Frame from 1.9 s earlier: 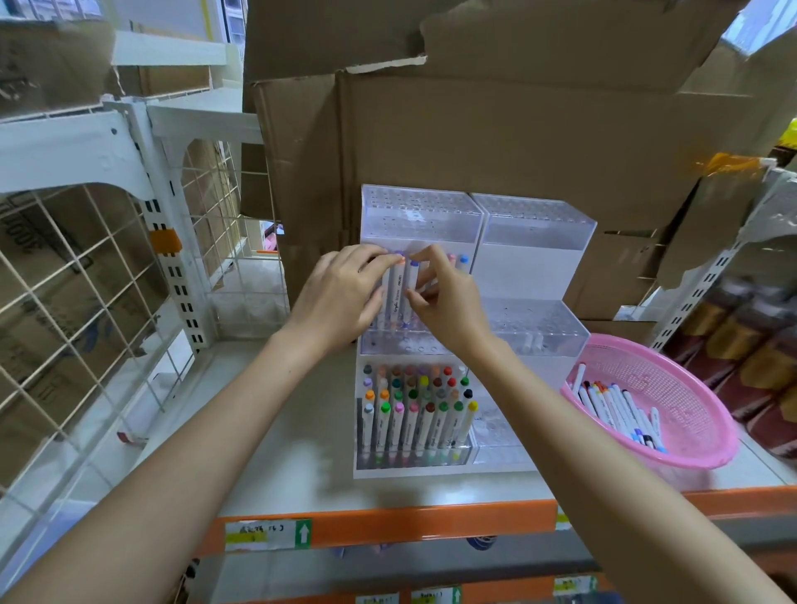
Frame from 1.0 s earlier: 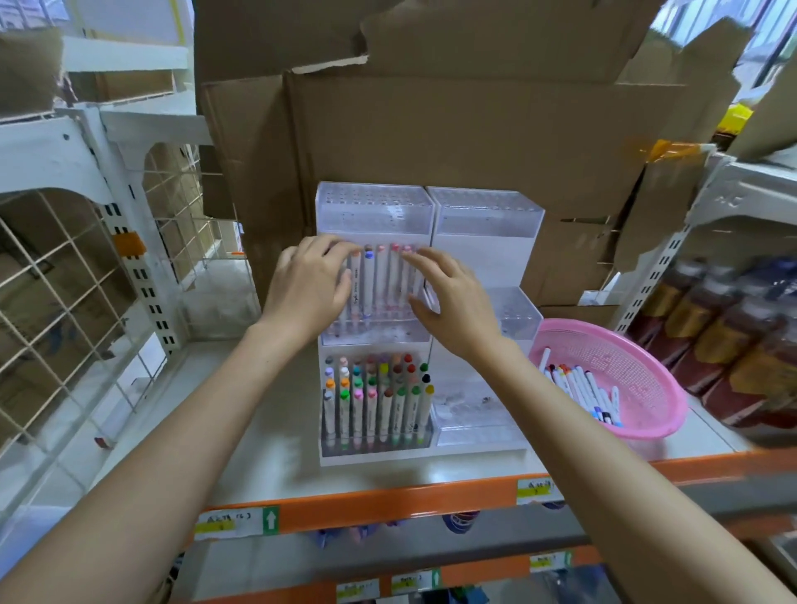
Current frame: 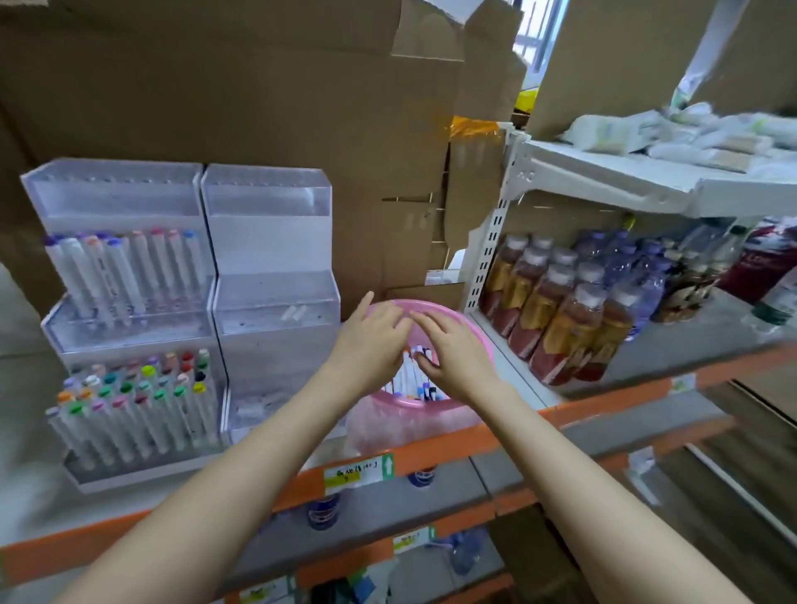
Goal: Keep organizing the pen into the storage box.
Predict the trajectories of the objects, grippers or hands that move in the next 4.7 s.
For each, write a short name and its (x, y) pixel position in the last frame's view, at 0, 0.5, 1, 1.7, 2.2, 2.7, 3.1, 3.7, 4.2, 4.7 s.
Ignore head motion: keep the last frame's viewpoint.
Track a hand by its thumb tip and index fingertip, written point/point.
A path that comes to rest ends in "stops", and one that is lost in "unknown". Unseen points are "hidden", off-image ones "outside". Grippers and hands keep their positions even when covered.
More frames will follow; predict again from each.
white marker with orange cap: hidden hidden hidden (405, 361) (413, 338) (372, 300) (239, 288) (56, 231) (77, 213) (107, 248)
white marker with blue cap: hidden hidden hidden (429, 354) (429, 341) (393, 311) (268, 294) (119, 235) (122, 225) (123, 236)
left hand: (398, 344)/(406, 320) (415, 371)/(395, 372) (404, 374)/(400, 371) (404, 365)/(403, 359) (412, 351)/(419, 314) (374, 308)/(380, 266) (253, 295)/(249, 241) (95, 229)/(63, 172) (120, 211)/(97, 158) (136, 228)/(126, 200)
right hand: (415, 350)/(411, 311) (430, 374)/(427, 372) (444, 366)/(443, 361) (422, 368)/(432, 344) (425, 354)/(421, 314) (380, 319)/(389, 278) (264, 295)/(266, 246) (133, 229)/(141, 185) (138, 215)/(149, 184) (140, 216)/(151, 192)

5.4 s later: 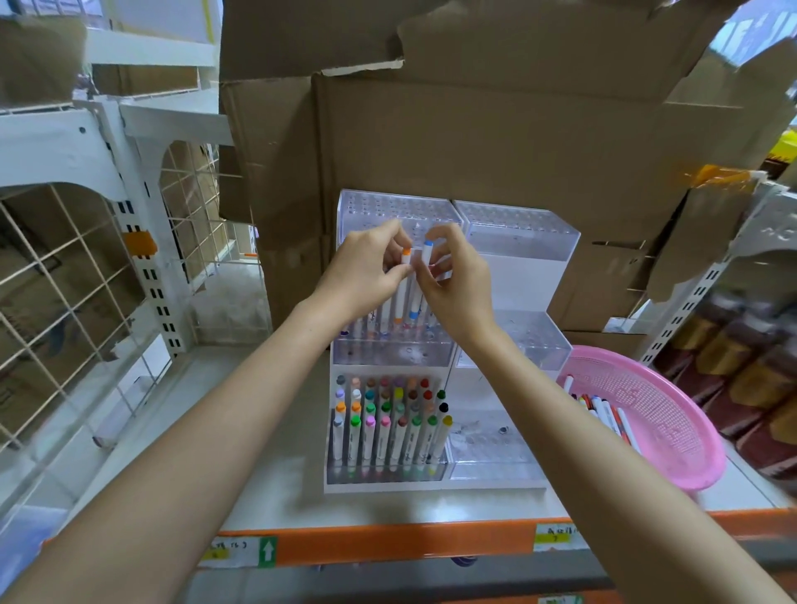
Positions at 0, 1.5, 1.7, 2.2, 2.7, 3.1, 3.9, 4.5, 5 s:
white marker with orange cap: (402, 288) (400, 303) (400, 302) (400, 303) (411, 302) stops
white marker with blue cap: (420, 283) (414, 304) (413, 303) (414, 304) (424, 304) stops
left hand: (412, 261)/(407, 251) (384, 289)/(400, 262) (383, 287)/(400, 262) (386, 288)/(400, 261) (416, 296)/(422, 256) (547, 348)/(542, 296) (598, 423)/(586, 400) (583, 427)/(581, 417) (593, 424)/(588, 418)
right hand: (414, 253)/(428, 242) (415, 293)/(417, 270) (417, 290)/(417, 269) (416, 287)/(413, 267) (429, 296)/(438, 244) (543, 350)/(551, 293) (640, 433)/(629, 429) (609, 431)/(643, 439) (619, 434)/(637, 436)

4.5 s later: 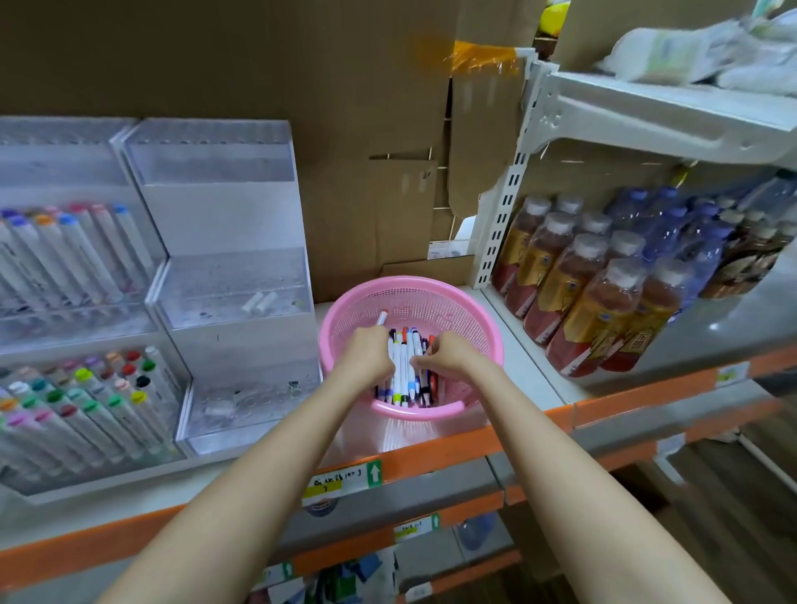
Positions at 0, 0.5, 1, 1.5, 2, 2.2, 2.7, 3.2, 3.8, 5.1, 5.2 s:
white marker with light blue cap: hidden (393, 351) (394, 337) (377, 306) (212, 279) (112, 269) outside (53, 193) (87, 224) (103, 250) (100, 249)
white marker with black cap: hidden (426, 355) (425, 342) (401, 319) (276, 283) (177, 275) (84, 223) (111, 196) (118, 213) (118, 224) (119, 225)
left hand: (383, 364)/(384, 354) (391, 360)/(388, 354) (395, 347)/(395, 302) (383, 315)/(375, 269) (221, 275)/(196, 200) (124, 266)/(87, 192) (9, 209)/outside (72, 196)/(31, 118) (102, 224)/(69, 164) (104, 239)/(87, 210) (95, 232)/(87, 209)
right hand: (414, 362)/(436, 365) (423, 364)/(433, 363) (420, 345)/(423, 306) (394, 325)/(394, 277) (270, 284)/(266, 225) (162, 274)/(159, 210) (66, 218)/(69, 158) (101, 190)/(100, 133) (108, 204)/(109, 152) (107, 217)/(105, 166) (107, 219)/(105, 168)

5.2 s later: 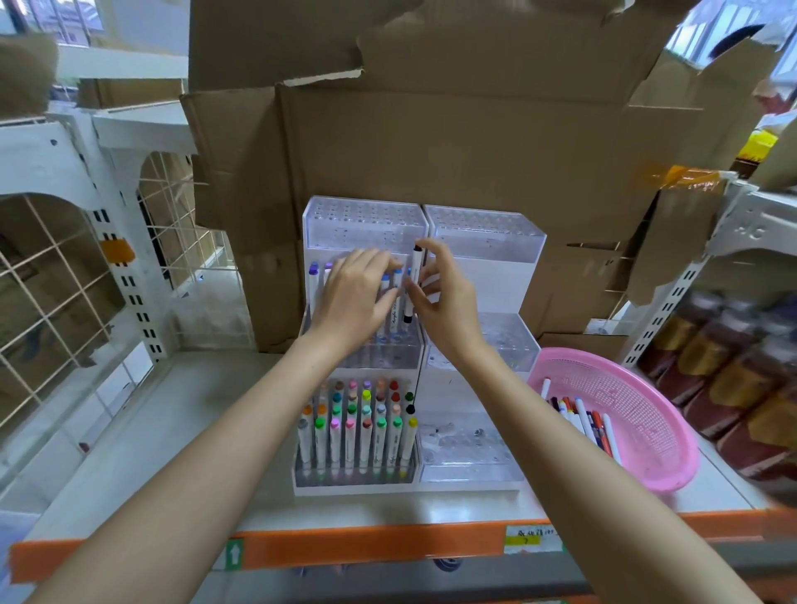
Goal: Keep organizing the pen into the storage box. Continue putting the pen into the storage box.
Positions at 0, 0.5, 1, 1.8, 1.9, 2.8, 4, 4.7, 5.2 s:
white marker with black cap: (413, 284) (412, 287) (413, 286) (410, 297) stops
left hand: (396, 287)/(396, 270) (386, 291)/(394, 264) (400, 291)/(395, 275) (371, 306)/(391, 271) (371, 306)/(391, 270) (367, 309)/(391, 269) (493, 371)/(496, 329) (576, 432)/(565, 401) (559, 411)/(552, 418)
right hand: (406, 278)/(418, 243) (406, 281)/(417, 246) (406, 279)/(417, 245) (409, 297)/(413, 262) (407, 300)/(410, 266) (406, 300)/(416, 282) (504, 349)/(504, 304) (599, 425)/(595, 408) (584, 422)/(588, 426)

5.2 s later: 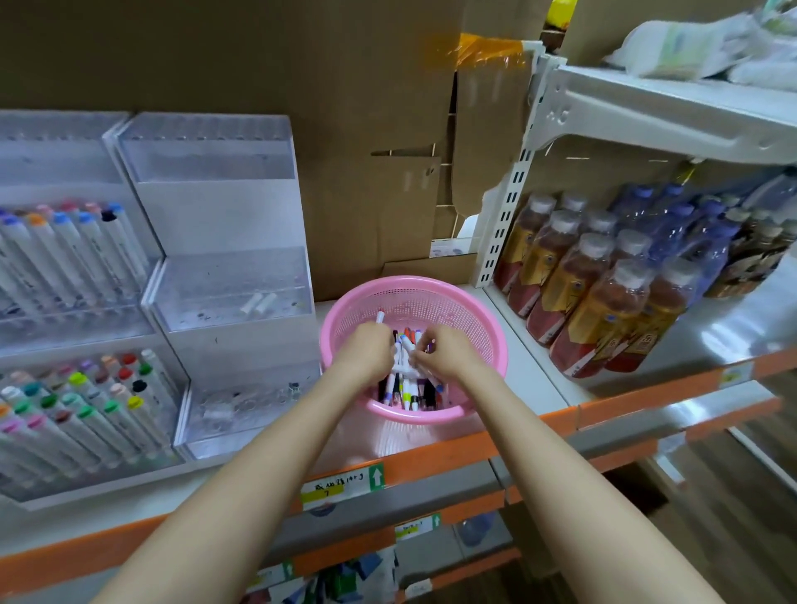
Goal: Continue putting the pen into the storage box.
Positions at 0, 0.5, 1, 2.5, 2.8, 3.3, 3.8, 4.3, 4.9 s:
white marker with gray cap: hidden hidden (398, 362) (42, 263) outside outside outside outside outside
white marker with sky blue cap: hidden hidden (422, 358) (126, 252) outside outside outside outside outside
left hand: (387, 346)/(383, 355) (382, 352)/(398, 351) (385, 355)/(379, 355) (73, 264)/(14, 195) outside outside outside outside outside
right hand: (415, 353)/(419, 357) (419, 358)/(426, 358) (408, 371)/(433, 365) (114, 256)/(97, 178) outside outside outside outside outside

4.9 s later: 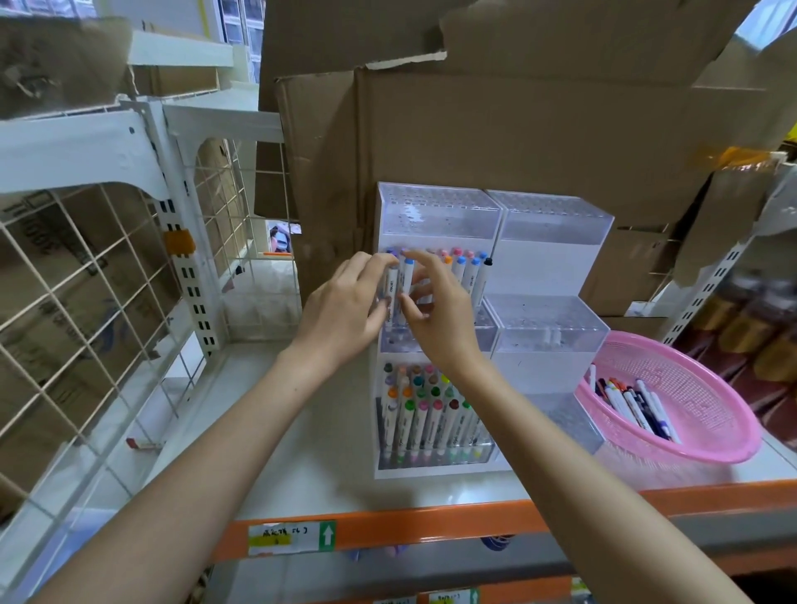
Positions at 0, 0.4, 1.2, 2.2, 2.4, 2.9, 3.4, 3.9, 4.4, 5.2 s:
white marker with red cap: hidden hidden hidden hidden hidden hidden hidden hidden (648, 360) (530, 300)
white marker with purple cap: hidden hidden hidden hidden hidden hidden hidden (651, 411) (666, 374) (549, 296)
left hand: (384, 299)/(393, 260) (390, 300)/(402, 241) (382, 295)/(396, 249) (625, 376)/(627, 334) (679, 396)/(676, 355) (633, 412)/(610, 383) (609, 399)/(616, 385) (628, 420)/(612, 380) (652, 366)/(655, 326) (539, 293)/(537, 245)
right hand: (403, 293)/(403, 252) (409, 275)/(411, 253) (403, 270)/(413, 267) (636, 362)/(635, 322) (684, 385)/(673, 354) (646, 410)/(634, 376) (655, 413)/(641, 394) (650, 419)/(662, 410) (665, 380)/(664, 362) (545, 297)/(553, 248)

